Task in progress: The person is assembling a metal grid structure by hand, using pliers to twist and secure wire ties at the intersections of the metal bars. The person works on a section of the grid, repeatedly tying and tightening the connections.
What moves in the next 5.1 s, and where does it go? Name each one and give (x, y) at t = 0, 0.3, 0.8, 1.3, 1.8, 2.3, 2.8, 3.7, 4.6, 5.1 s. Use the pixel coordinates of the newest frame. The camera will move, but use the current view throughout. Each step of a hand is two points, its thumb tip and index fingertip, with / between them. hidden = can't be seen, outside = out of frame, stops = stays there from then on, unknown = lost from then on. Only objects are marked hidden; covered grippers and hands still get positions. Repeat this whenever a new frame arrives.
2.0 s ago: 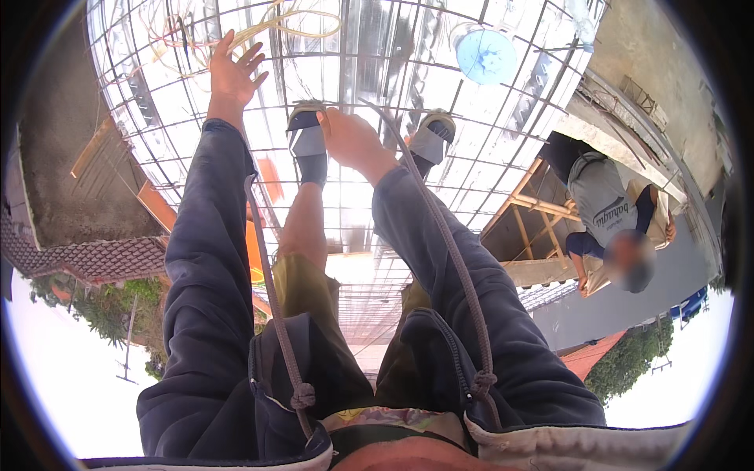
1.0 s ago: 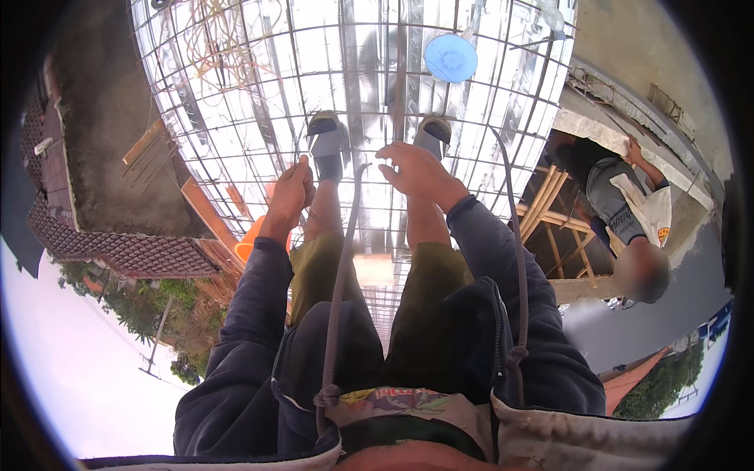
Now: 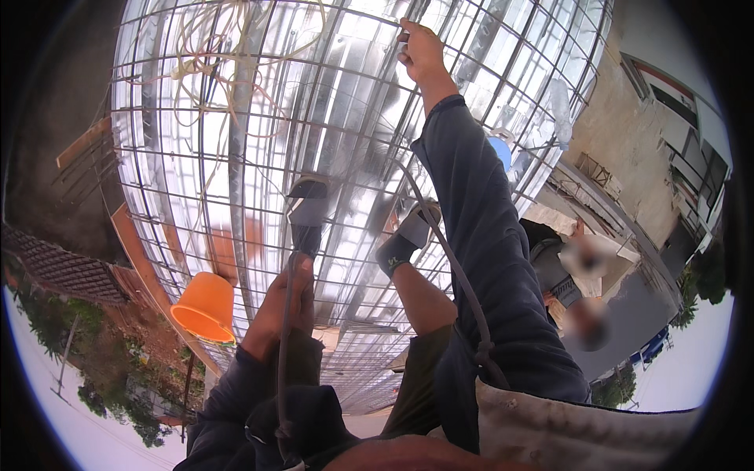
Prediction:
bunch of thin tie wires: (299, 253) (300, 257) (306, 247) (306, 269) (431, 452) outside outside outside outside outside
left hand: (307, 262)/(309, 280) (309, 266)/(305, 281) (313, 266)/(309, 280) (314, 279)/(308, 304) (276, 384)/(275, 403) outside/(274, 468) outside outside (452, 469)/(451, 465) (436, 432)/(433, 427)
right hand: (406, 22)/(405, 24) (413, 13)/(439, 0) (383, 112)/(398, 106) (398, 113)/(404, 122) (598, 363)/(576, 374) outside outside outside outside outside

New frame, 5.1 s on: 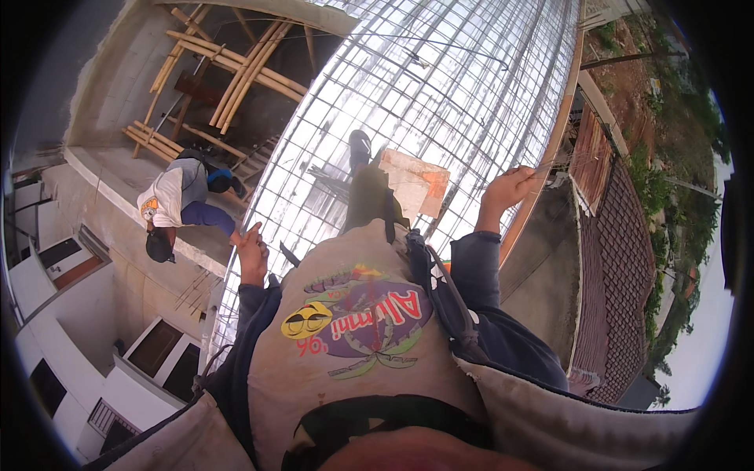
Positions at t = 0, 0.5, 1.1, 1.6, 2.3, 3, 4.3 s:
bunch of thin tie wires: (518, 174) (549, 45) outside outside outside hidden hidden
left hand: (256, 229)/(259, 223) (255, 188)/(254, 192) (287, 51)/(285, 56) (300, 25)/(299, 31) (427, 36)/(427, 42) (463, 0)/(463, 3) (435, 3)/(435, 6)
right hand: (533, 169)/(518, 169) (575, 30)/(565, 35) outside outside outside outside outside

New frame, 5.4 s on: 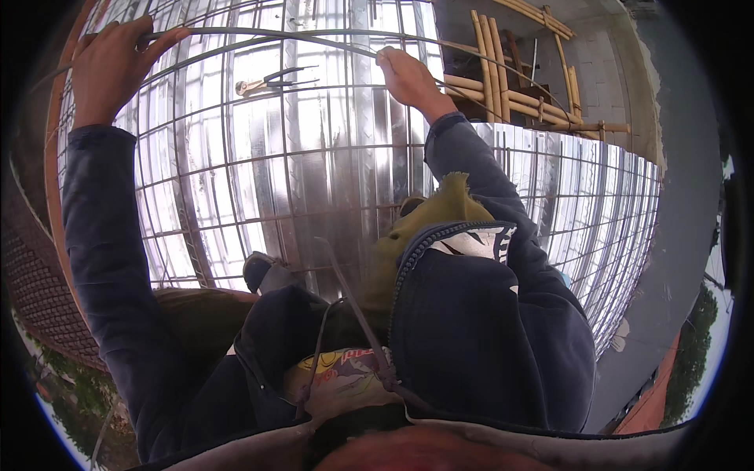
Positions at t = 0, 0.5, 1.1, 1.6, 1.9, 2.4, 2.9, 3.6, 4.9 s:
metal tying pliers: (265, 82) (265, 82) (262, 84) (236, 168) (230, 169) stops
long steel rebar: (300, 39) (311, 67) (261, 69) (259, 65) (265, 63) (209, 69) (192, 108) (188, 131) (198, 125)
steel rebar with hooked end: (300, 33) (319, 33) (255, 42) (276, 42) (306, 35) (265, 39) (237, 55) stops
left hand: (174, 40)/(141, 45) (178, 75)/(147, 82) (199, 76)/(170, 84) (208, 74)/(186, 83) (212, 68)/(194, 77) (155, 82)/(146, 83) (138, 106)/(136, 115) (128, 127)/(129, 135) (149, 115)/(148, 124)
right hand: (380, 57)/(383, 61) (374, 73)/(376, 72) (301, 95)/(305, 81) (286, 151)/(288, 138) (279, 32)/(295, 27) (240, 72)/(260, 63) (217, 100)/(233, 92) (192, 124)/(204, 115) (209, 120)/(222, 111)

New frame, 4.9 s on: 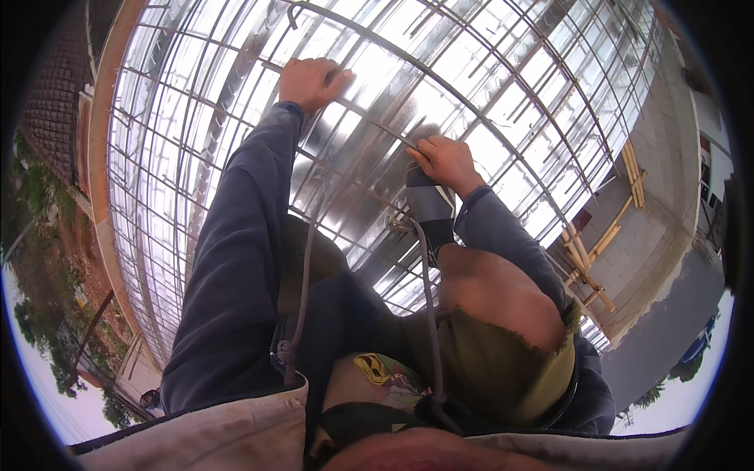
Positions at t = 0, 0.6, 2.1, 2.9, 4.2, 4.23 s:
long steel rebar: (383, 127) (454, 175) (457, 180) (443, 157) stops
left hand: (343, 72)/(328, 72) (324, 71)/(304, 69) (325, 67)/(304, 65) (356, 73)/(331, 64) stops
right hand: (409, 152)/(424, 153) (528, 236)/(524, 243) (515, 236)/(517, 233) (518, 238)/(523, 240) (526, 220)/(530, 217) (526, 216)/(531, 214)

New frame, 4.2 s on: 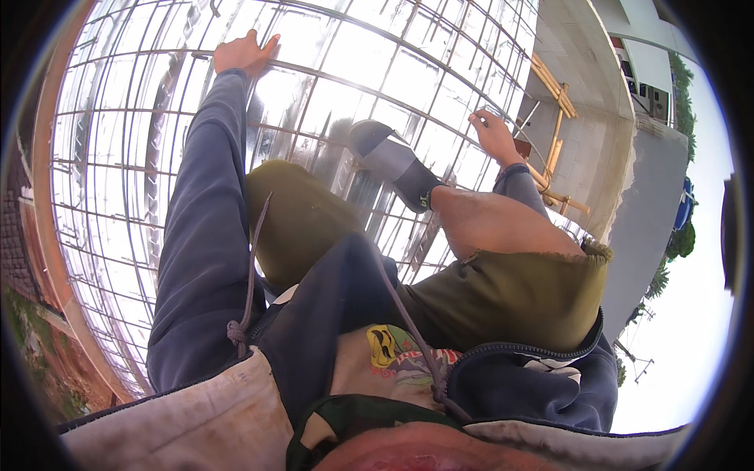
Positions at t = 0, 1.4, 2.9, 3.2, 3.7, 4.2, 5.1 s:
long steel rebar: (377, 95) (274, 68) stops
left hand: (277, 39)/(251, 41) (216, 58)/(200, 83) (202, 64)/(194, 71) (198, 55)/(195, 62) (197, 46)/(185, 65) (194, 55)/(193, 64) (180, 64)/(189, 58)
right hand: (473, 115)/(476, 116) (238, 15)/(232, 17) (223, 46)/(224, 44) (221, 30)/(224, 29) (177, 61)/(179, 60) (207, 34)/(206, 36) (378, 159)/(376, 151)

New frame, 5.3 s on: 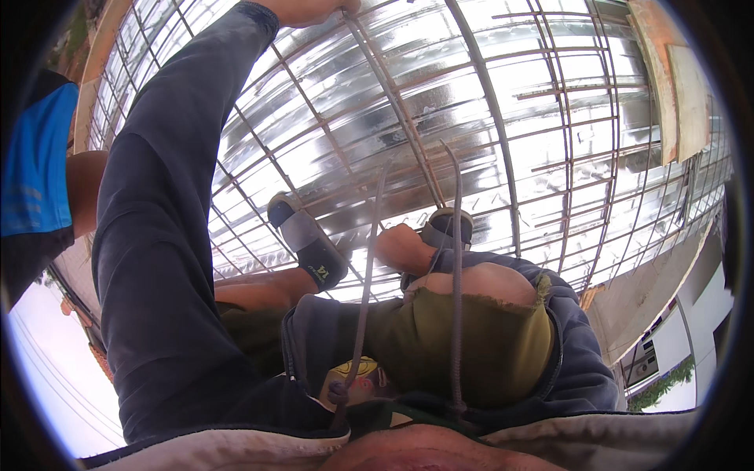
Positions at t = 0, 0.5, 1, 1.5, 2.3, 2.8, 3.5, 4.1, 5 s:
metal tying pliers: (375, 238) (350, 210) (453, 129) outside outside outside (362, 0) hidden hidden
left hand: (330, 4)/(338, 9) outside (346, 26)/(314, 24) outside/(437, 17) outside outside outside outside outside
right hand: (384, 252)/(390, 251) (348, 225)/(352, 213) (447, 142)/(449, 147) (418, 12)/outside outside outside outside outside outside

